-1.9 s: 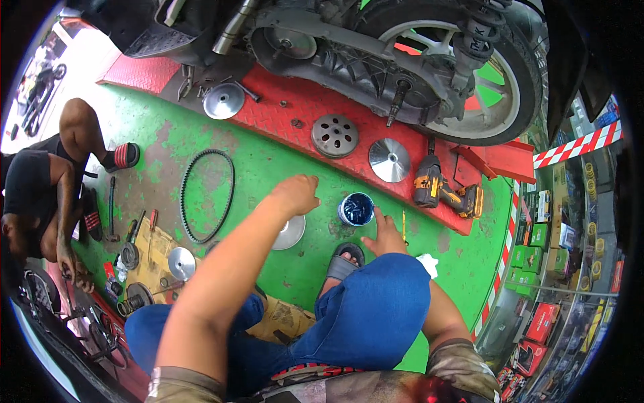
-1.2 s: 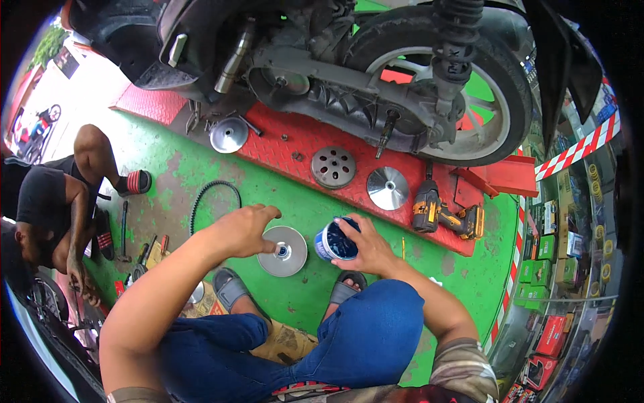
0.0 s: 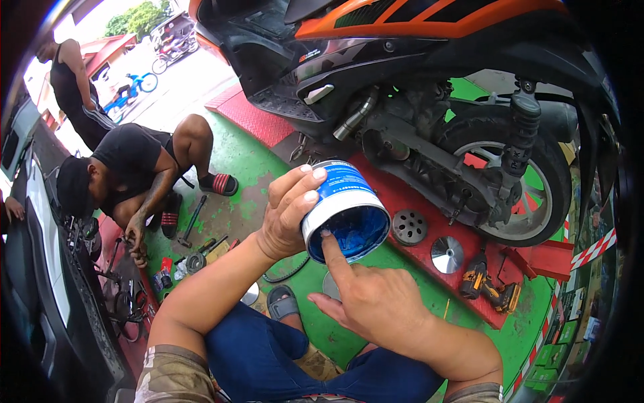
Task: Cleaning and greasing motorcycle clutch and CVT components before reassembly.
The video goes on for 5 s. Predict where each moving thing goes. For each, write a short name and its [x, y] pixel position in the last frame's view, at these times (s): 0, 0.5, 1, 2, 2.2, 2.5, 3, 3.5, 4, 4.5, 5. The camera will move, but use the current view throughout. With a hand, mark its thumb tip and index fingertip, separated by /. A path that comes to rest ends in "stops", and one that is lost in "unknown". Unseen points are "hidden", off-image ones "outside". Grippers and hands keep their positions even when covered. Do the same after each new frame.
blue and white grease tub: [344, 212] [344, 210] [352, 215] [361, 223] [355, 220] [349, 226] [350, 231] [348, 228] [352, 233] [350, 232] [356, 236]
left hand: [336, 210]/[315, 194] [336, 215]/[323, 189] [343, 220]/[333, 192] [348, 239]/[354, 200] [342, 237]/[348, 197] [334, 243]/[344, 193] [332, 247]/[347, 199] [329, 246]/[344, 194] [336, 256]/[350, 200] [335, 258]/[348, 200] [340, 258]/[353, 201]
right hand: [319, 303]/[332, 239] [320, 303]/[328, 249] [336, 292]/[341, 246] [343, 291]/[350, 242] [353, 284]/[355, 235] [380, 271]/[371, 228] [387, 269]/[378, 223] [392, 264]/[388, 219] [382, 258]/[379, 210] [382, 256]/[379, 210] [383, 249]/[367, 215]

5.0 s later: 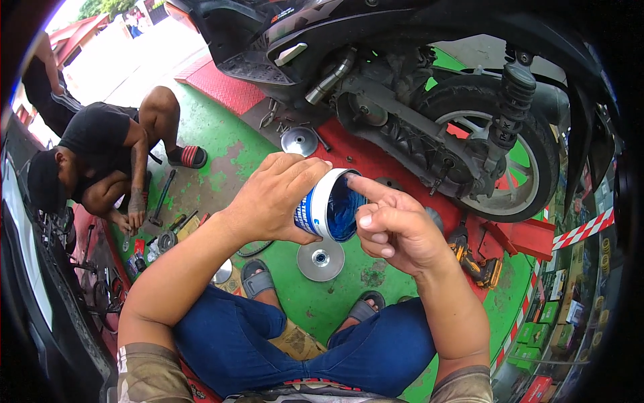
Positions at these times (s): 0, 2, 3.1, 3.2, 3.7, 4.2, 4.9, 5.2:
blue and white grease tub: [331, 205] [341, 174] [329, 172] [329, 173] [322, 171] [319, 172] [329, 184] [362, 197]
left hand: [313, 229]/[327, 166] [323, 182]/[310, 149] [318, 188]/[302, 142] [316, 186]/[303, 144] [313, 188]/[302, 143] [312, 188]/[302, 141] [320, 200]/[316, 143] [345, 213]/[346, 151]
right hand: [362, 219]/[343, 181] [347, 266]/[312, 184] [336, 266]/[326, 190] [337, 267]/[324, 193] [355, 254]/[330, 203] [352, 255]/[334, 205] [367, 212]/[399, 148] [347, 238]/[412, 120]

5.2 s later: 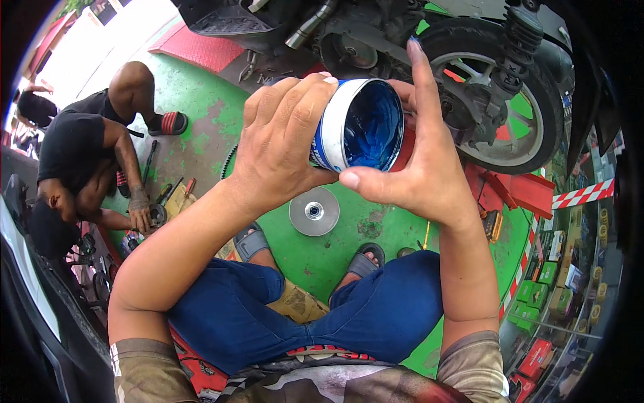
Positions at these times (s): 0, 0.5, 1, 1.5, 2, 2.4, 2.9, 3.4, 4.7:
blue and white grease tub: [359, 126] [372, 119] [382, 203] [391, 218] stops
oil can with yellow spout: [408, 252] [408, 252] [408, 252] [418, 247] [420, 271] [416, 263] [419, 255] stops
white rag: hidden hidden [439, 284] [439, 284] [439, 284] [439, 284] [439, 284] [437, 286] [444, 182]
left hand: [337, 157]/[333, 81] [357, 155]/[352, 74] [317, 170]/[309, 84] [291, 149]/[283, 82] [295, 138]/[283, 78] [285, 144]/[277, 82] [291, 147]/[283, 83] [287, 143]/[276, 82] [287, 140]/[282, 102]
right hand: [343, 184]/[410, 48] [352, 184]/[408, 19] [381, 220]/[386, 168] [405, 246]/[418, 236] [440, 282]/[446, 290] [436, 279]/[442, 280] [425, 255]/[437, 251] [426, 293]/[436, 287] [452, 187]/[453, 171]

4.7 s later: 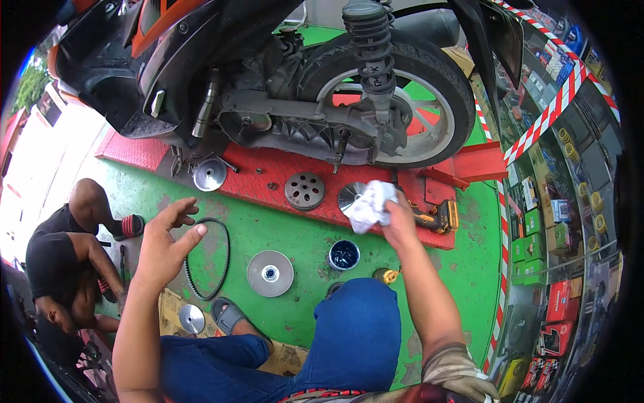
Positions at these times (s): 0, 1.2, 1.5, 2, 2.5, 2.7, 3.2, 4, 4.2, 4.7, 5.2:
white rag: [370, 206] [327, 177] [329, 176] [330, 174] [328, 177] [353, 206] [443, 297] [417, 271] [405, 259] [347, 204] [196, 195]
right hand: [384, 205]/[382, 189] [340, 159]/[332, 157] [340, 160]/[332, 158] [338, 160]/[331, 158] [348, 166]/[335, 165] [375, 197]/[365, 192] [442, 294]/[445, 292] [419, 316]/[421, 314] [420, 316]/[422, 313] [371, 219]/[368, 205] [243, 234]/[208, 199]

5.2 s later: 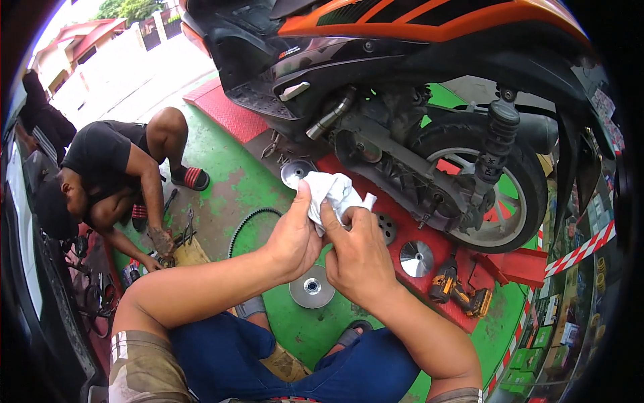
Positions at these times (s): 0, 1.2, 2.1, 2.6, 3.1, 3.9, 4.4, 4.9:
white rag: [333, 197] [352, 248] [361, 236] [370, 230] [367, 237] [371, 224] [368, 218] [452, 329]
left hand: [301, 180]/[342, 181] [361, 196]/[361, 220] [364, 210]/[367, 221] [367, 231]/[372, 225] [362, 235]/[360, 237] [356, 232]/[353, 228] [376, 249]/[377, 246] [311, 199]/[316, 199]
right hand: [337, 246]/[326, 202] [357, 248]/[346, 230] [372, 229]/[372, 227] [374, 229]/[368, 221] [368, 237]/[360, 214] [382, 222]/[379, 217] [383, 226]/[379, 223] [455, 332]/[456, 324]

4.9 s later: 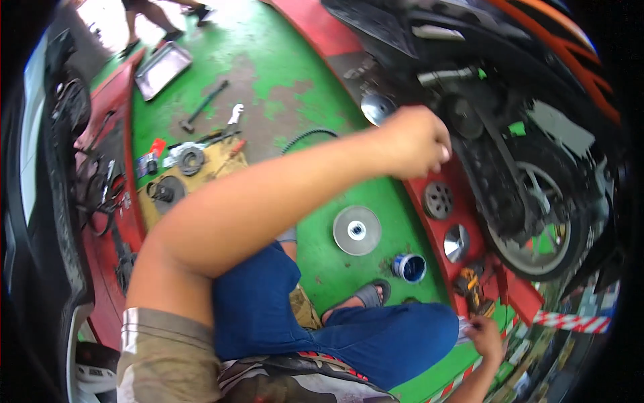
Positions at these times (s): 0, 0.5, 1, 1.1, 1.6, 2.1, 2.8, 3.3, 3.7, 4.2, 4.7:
clutch pulley assembly with yellow spring: [356, 231] [356, 231] [356, 231] [356, 231] [358, 230] [343, 227] [410, 122] [389, 178] [410, 200] [443, 194] [432, 184]
black toothed drive belt: [309, 143] [309, 143] [309, 143] [309, 143] [309, 143] [309, 143] [309, 143] [309, 143] [309, 143] [331, 150] [415, 107]
left hand: [445, 159]/[443, 160] [409, 145]/[412, 139] [374, 223]/[354, 202] [380, 238]/[355, 204] [380, 242]/[353, 205] [361, 230]/[333, 196] [409, 69]/[421, 98] [372, 122]/[387, 160] [316, 201]/[305, 188] [317, 182]/[311, 178] [348, 89]/[348, 112]
right hand: [465, 333]/[469, 326] [436, 319]/[439, 306] [377, 282]/[375, 275] [373, 281]/[371, 275] [389, 285]/[386, 277] [397, 277]/[393, 269] [472, 131]/[435, 119] [391, 207]/[416, 154] [426, 200]/[421, 199] [465, 199]/[447, 192] [461, 193]/[445, 189]

